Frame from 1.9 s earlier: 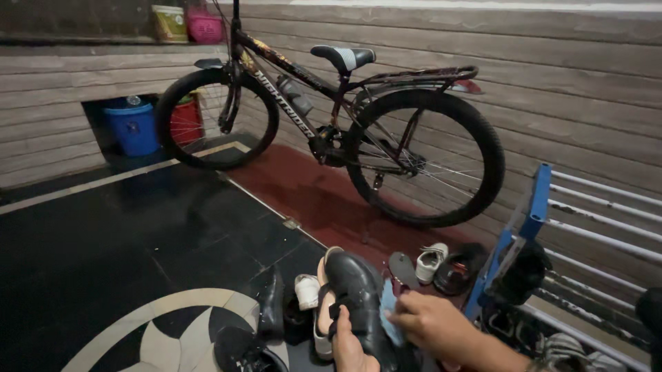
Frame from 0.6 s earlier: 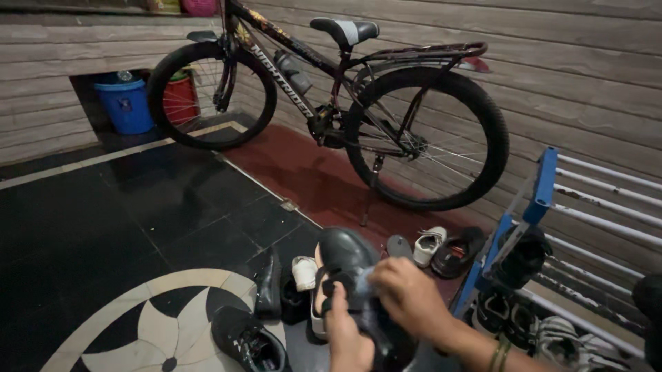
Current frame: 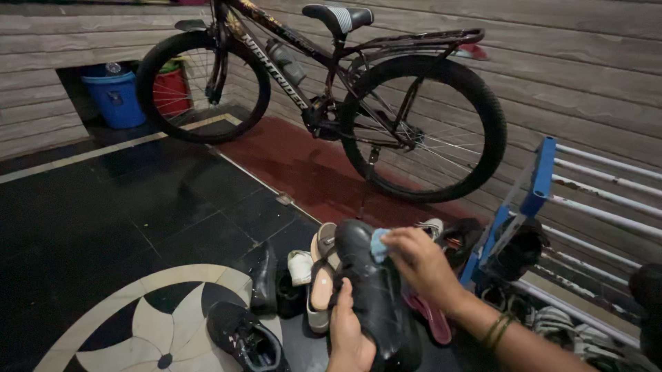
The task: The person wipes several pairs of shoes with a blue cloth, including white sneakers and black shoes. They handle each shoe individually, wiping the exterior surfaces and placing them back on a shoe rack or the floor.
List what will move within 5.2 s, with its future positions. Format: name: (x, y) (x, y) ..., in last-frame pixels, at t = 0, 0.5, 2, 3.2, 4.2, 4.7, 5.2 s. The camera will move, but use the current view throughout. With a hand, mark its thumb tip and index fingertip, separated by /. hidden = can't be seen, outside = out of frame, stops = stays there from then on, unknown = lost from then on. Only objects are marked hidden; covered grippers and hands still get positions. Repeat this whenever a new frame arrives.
black velcro-strap shoe: (374, 292) (359, 290) (380, 266) (385, 251) (363, 251) (365, 268) (346, 297)
light blue cloth: (380, 245) (373, 270) (403, 260) (415, 261) (388, 253) (410, 211) (351, 228)
left hand: (344, 281)/(362, 272) (334, 286)/(351, 275) (388, 257)/(377, 254) (380, 242)/(384, 242) (359, 234)/(362, 235) (359, 242)/(348, 244) (327, 233)/(337, 235)
right hand: (391, 255)/(384, 239) (385, 286)/(376, 274) (399, 234)/(388, 233) (410, 237)/(391, 221) (410, 253)/(382, 246) (423, 195)/(419, 179) (366, 268)/(345, 239)

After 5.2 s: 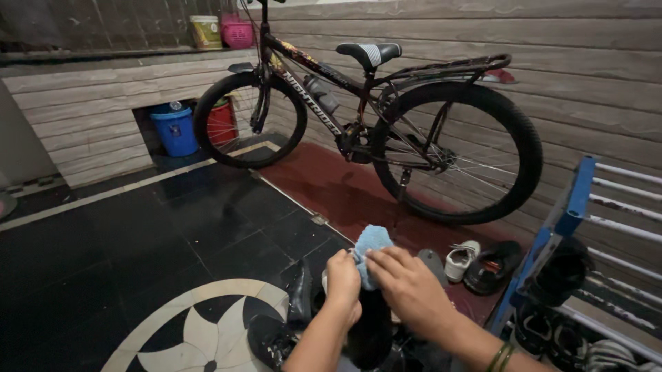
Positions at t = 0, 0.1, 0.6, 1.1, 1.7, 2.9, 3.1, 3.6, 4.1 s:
black velcro-strap shoe: (370, 315) (376, 309) (388, 269) (372, 248) (400, 282) (348, 251) (348, 239) (299, 237) (334, 241)
light blue cloth: (371, 249) (375, 250) (440, 337) (421, 323) (391, 227) (394, 223) (377, 221) (345, 237) (386, 256)
left hand: (351, 254)/(361, 256) (360, 255)/(373, 254) (426, 306)/(421, 309) (344, 241)/(366, 239) (381, 251)/(387, 255) (303, 231)/(360, 238) (302, 232)/(351, 222) (286, 250)/(314, 251) (294, 237)/(326, 223)
right hand: (387, 286)/(367, 259) (392, 271)/(377, 249) (409, 293)/(400, 296) (402, 269)/(392, 261) (418, 254)/(380, 232) (402, 235)/(386, 206) (390, 247)/(371, 225) (358, 287)/(332, 265) (392, 242)/(383, 236)

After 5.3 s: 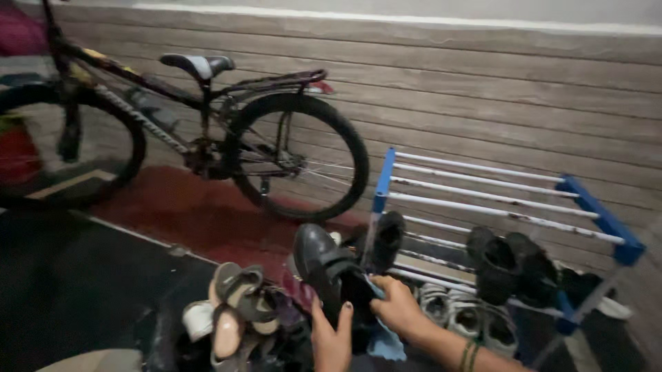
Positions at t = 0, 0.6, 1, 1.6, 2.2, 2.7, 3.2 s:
black velcro-strap shoe: (333, 277) (462, 298) (443, 239) (435, 242) (435, 242) hidden hidden
light blue cloth: (384, 331) (501, 338) (456, 269) (449, 261) (356, 285) (284, 335) outside
left hand: (349, 306)/(318, 290) (442, 323)/(426, 290) (427, 275)/(418, 245) (422, 273)/(417, 243) (343, 333)/(332, 300) outside/(243, 353) outside
right hand: (377, 303)/(369, 280) (498, 320)/(496, 302) (461, 255)/(469, 244) (451, 247)/(460, 238) (364, 297)/(359, 282) (294, 346)/(284, 336) outside

